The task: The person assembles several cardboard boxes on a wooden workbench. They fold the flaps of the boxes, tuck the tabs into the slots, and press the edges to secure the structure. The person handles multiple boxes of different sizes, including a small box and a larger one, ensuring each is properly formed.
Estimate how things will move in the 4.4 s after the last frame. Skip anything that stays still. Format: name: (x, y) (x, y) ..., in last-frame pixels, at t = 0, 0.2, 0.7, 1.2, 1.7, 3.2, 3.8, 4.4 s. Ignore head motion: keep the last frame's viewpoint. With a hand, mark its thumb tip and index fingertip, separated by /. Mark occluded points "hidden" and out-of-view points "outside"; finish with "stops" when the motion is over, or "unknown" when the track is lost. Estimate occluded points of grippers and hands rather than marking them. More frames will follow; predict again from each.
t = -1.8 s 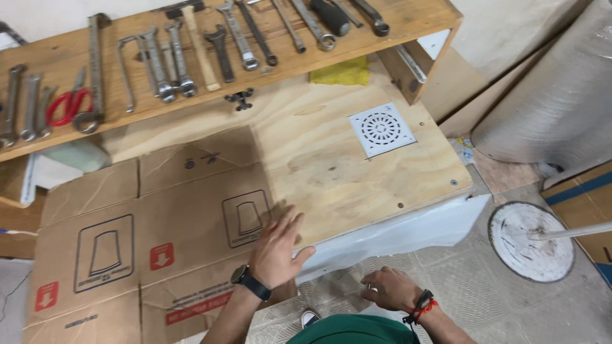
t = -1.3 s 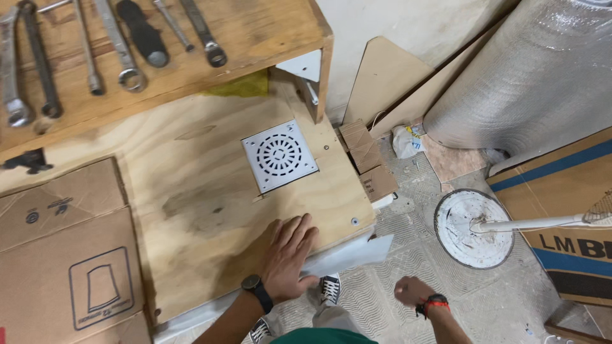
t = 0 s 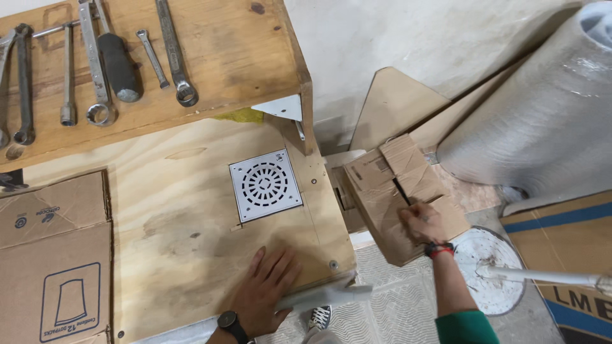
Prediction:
larger plain cardboard box: (402, 196) (463, 225) outside outside outside outside (117, 339) (162, 286)
left hand: (292, 311)/(302, 265) (305, 326)/(301, 265) outside/(68, 339) outside/(157, 295) outside/(168, 274) outside/(176, 273) (75, 300)/(70, 236) (84, 192)/(93, 187)
right hand: (401, 210)/(405, 216) (477, 233)/(476, 235) (345, 338)/outside (186, 280)/(202, 276) (166, 284)/(198, 273) (275, 294)/(274, 280) (256, 341)/(226, 289) (223, 341)/(222, 269)

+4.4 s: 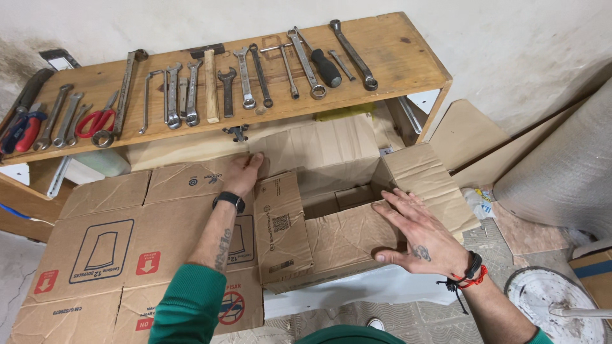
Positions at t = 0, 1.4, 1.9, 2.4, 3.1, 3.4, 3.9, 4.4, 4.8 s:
larger plain cardboard box: (342, 205) (337, 232) (342, 228) (383, 248) (353, 234) (346, 220) (333, 218) (342, 213) (342, 208)
left hand: (264, 153)/(257, 157) (239, 204)/(217, 183) (255, 287)/(283, 259) (304, 318)/(275, 308) (238, 203)/(239, 188) (244, 187)/(246, 173) (247, 169)/(251, 159) (250, 175)/(248, 171) (291, 204)/(281, 155)
right hand: (374, 262)/(374, 208) (399, 308)/(393, 284) (388, 275)/(407, 271) (471, 271)/(489, 246) (494, 233)/(458, 221) (457, 240)/(445, 226) (411, 254)/(411, 246) (399, 246)/(402, 252) (409, 246)/(418, 246)

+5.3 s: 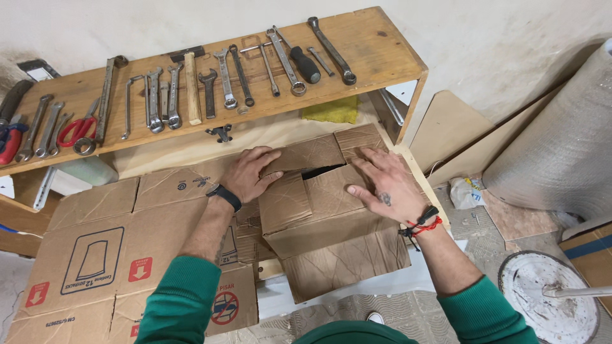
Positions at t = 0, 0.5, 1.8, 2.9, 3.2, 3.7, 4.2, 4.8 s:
larger plain cardboard box: (327, 203) (327, 202) (336, 213) (336, 212) (336, 212) (337, 214) (339, 216) (333, 205)
left hand: (280, 173)/(283, 151) (277, 145)/(279, 148) (313, 225)/(304, 189) (302, 195)/(293, 196) (308, 204)/(302, 195) (308, 204)/(311, 190) (306, 196)/(307, 179) (268, 160)/(265, 146)
right hand: (350, 186)/(355, 162) (348, 194)/(361, 166) (371, 192)/(385, 193) (406, 218)/(417, 237) (405, 240)/(417, 254) (387, 255)/(370, 226) (388, 253)/(407, 209) (391, 255)/(414, 234)

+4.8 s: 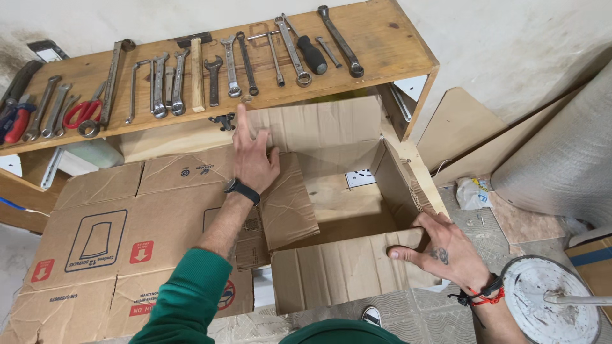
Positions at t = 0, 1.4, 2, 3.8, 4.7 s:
larger plain cardboard box: (335, 201) (338, 216) (388, 204) (244, 205) (184, 236)
left hand: (272, 152)/(269, 138) (217, 178)/(248, 167) (200, 163)/(243, 139) (188, 307)/(187, 302) (203, 306)/(194, 298)
right hand: (391, 255)/(416, 234) (470, 256)/(428, 232) (498, 238)/(537, 261) unknown

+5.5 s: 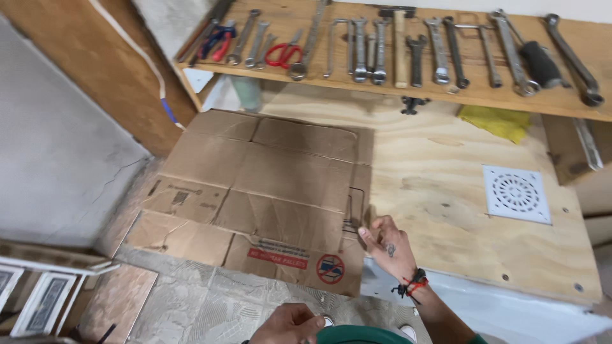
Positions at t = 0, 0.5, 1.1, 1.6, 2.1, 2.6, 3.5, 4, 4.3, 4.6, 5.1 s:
small cardboard box with green print: hidden hidden (580, 239) (572, 229) outside outside (535, 246) (574, 242) (608, 239) (590, 246) (595, 240)
left hand: (326, 315)/(314, 327) (497, 318)/(490, 302) (504, 316)/(522, 282) unknown
right hand: (362, 231)/(374, 229) outside outside (480, 262)/(483, 260) (542, 281)/(542, 281) outside (482, 231)/(471, 224) (459, 227)/(454, 218) (516, 226)/(509, 224) (520, 261)/(521, 232) (500, 288)/(501, 229)

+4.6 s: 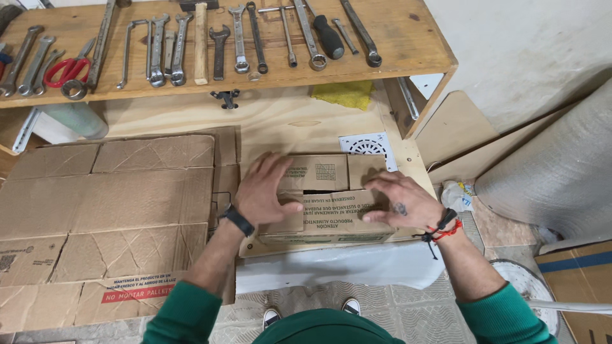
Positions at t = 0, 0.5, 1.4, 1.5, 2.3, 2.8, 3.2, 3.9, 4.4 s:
small cardboard box with green print: (320, 201) (328, 194) (323, 191) (318, 190) (293, 196) (298, 192) (311, 195) (299, 170) (306, 184)
left hand: (304, 207)/(293, 164) (297, 194)/(300, 159) (305, 214)/(301, 169) (307, 237)/(305, 179) (293, 248)/(298, 211) (285, 230)/(295, 197) (291, 219)/(283, 192) (260, 204)/(269, 229) (255, 206)/(252, 204)
right hand: (362, 215)/(363, 190) (354, 244)/(349, 192) (309, 246)/(321, 203) (305, 245)/(315, 202) (288, 228)/(294, 199) (296, 217)/(298, 195) (293, 221)/(296, 211) (285, 217)/(286, 209) (329, 243)/(323, 232)

